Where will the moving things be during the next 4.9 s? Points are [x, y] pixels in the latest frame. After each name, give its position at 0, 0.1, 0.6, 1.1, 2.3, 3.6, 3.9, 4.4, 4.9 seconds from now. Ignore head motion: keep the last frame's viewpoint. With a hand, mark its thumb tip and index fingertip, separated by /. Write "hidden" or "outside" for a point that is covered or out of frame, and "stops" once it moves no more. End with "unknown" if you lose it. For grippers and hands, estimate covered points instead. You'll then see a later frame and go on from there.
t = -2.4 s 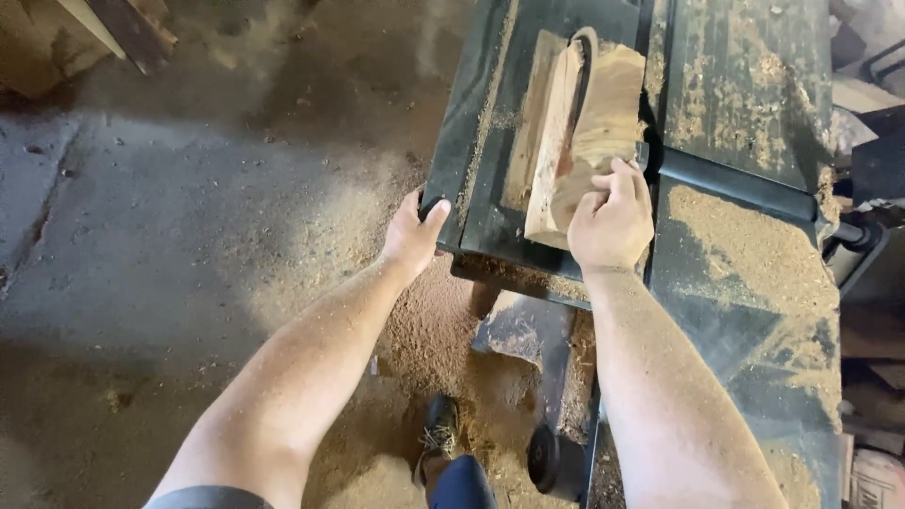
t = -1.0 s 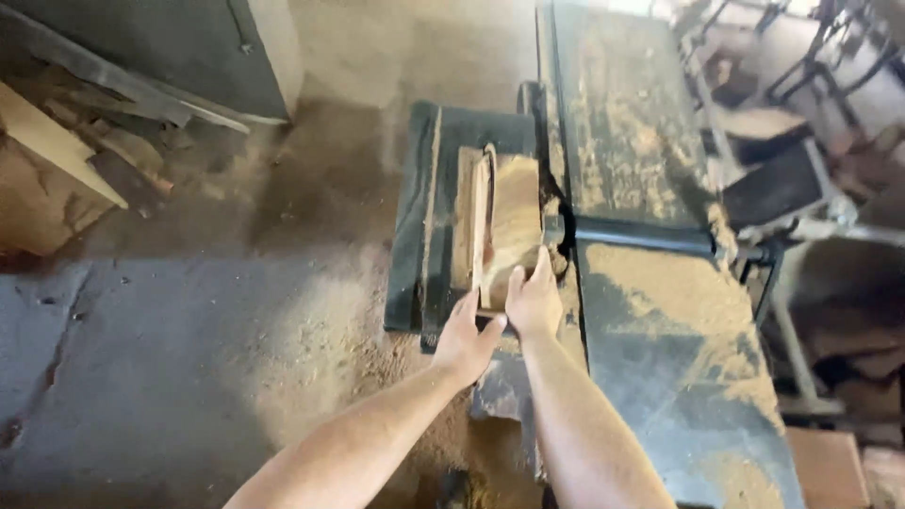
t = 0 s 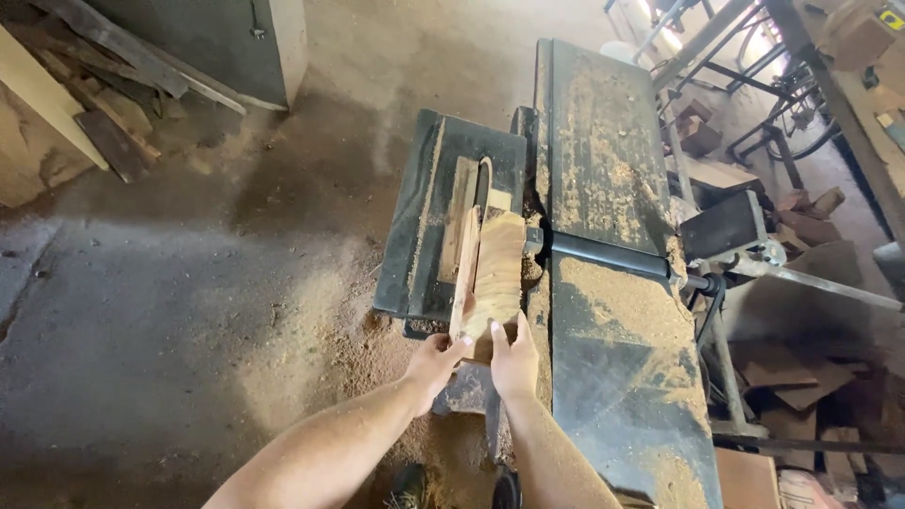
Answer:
thick wooden block: [492, 280] [492, 282] [485, 343] [457, 391] [400, 371] [457, 318] [459, 304] [463, 291] [464, 272]
left hand: [467, 339]/[461, 341] [469, 342]/[457, 341] [466, 421]/[447, 406] [420, 454]/[397, 418] [385, 402]/[381, 367] [444, 338]/[412, 309] [455, 418]/[458, 344] [445, 389]/[453, 325] [450, 370]/[457, 306]
right hand: [496, 322]/[520, 311] [497, 324]/[521, 312] [490, 397]/[483, 401] [451, 454]/[453, 442] [377, 450]/[406, 424] [454, 379]/[479, 362] [456, 370]/[473, 349] [447, 382]/[479, 334] [457, 363]/[481, 321]

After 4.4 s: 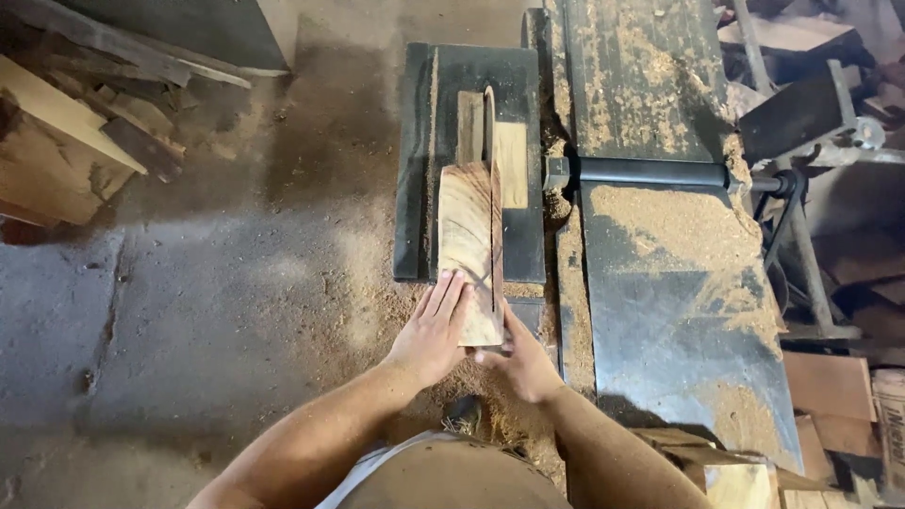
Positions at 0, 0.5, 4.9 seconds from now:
thick wooden block: [470, 254] [471, 232] [460, 185]
left hand: [468, 355]/[467, 291] [470, 336]/[468, 270] [449, 248]/[461, 193]
right hand: [460, 357]/[493, 299] [475, 329]/[498, 281] unknown

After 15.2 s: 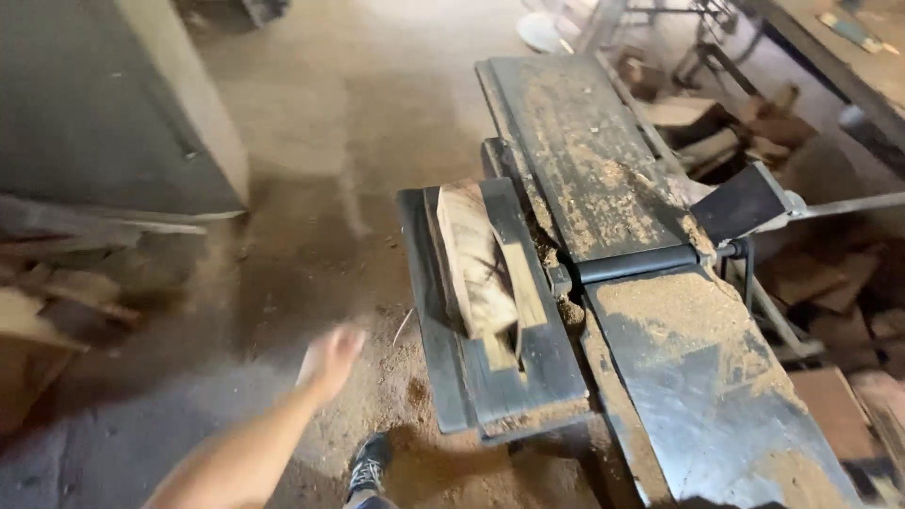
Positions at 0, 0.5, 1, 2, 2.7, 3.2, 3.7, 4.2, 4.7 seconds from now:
thick wooden block: [475, 262] [475, 257] [469, 267] [456, 359] [464, 419] [465, 428] [462, 444] [473, 400] [559, 400]
left hand: [370, 334]/[360, 331] [450, 183]/[443, 183] [435, 201]/[431, 205] [401, 319]/[410, 324] [395, 436]/[398, 433] [403, 481]/[385, 471] outside/[401, 501] [410, 489]/[406, 455] [488, 457]/[469, 402]

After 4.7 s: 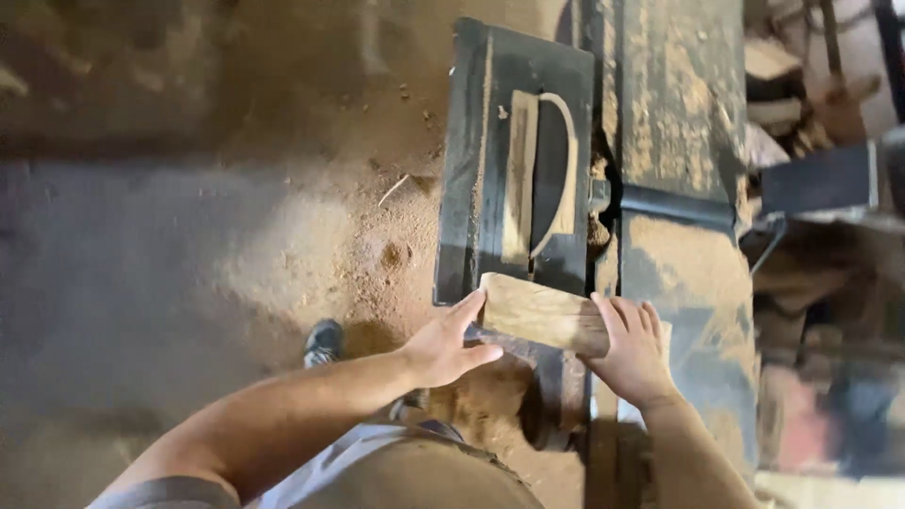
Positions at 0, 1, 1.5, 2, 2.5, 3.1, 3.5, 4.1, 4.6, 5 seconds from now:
thick wooden block: [563, 320] [585, 301] [576, 299] [511, 365] [482, 319] [502, 290] [513, 296] [527, 295] [539, 292] [546, 289]
left hand: [501, 357]/[488, 296] [539, 349]/[513, 290] [528, 372]/[505, 323] [525, 419]/[525, 384] [469, 375]/[446, 306] [502, 327]/[528, 263] [513, 327]/[534, 265] [502, 323]/[520, 262] [511, 319]/[533, 261] [516, 317]/[538, 259]
right hand: [579, 359]/[593, 297] [589, 322]/[610, 261] [583, 333]/[606, 269] [532, 409]/[543, 329] [497, 403]/[509, 333] [549, 385]/[544, 357] [582, 349]/[581, 329] [581, 327]/[584, 311] [587, 321]/[589, 308] [586, 320]/[586, 307]

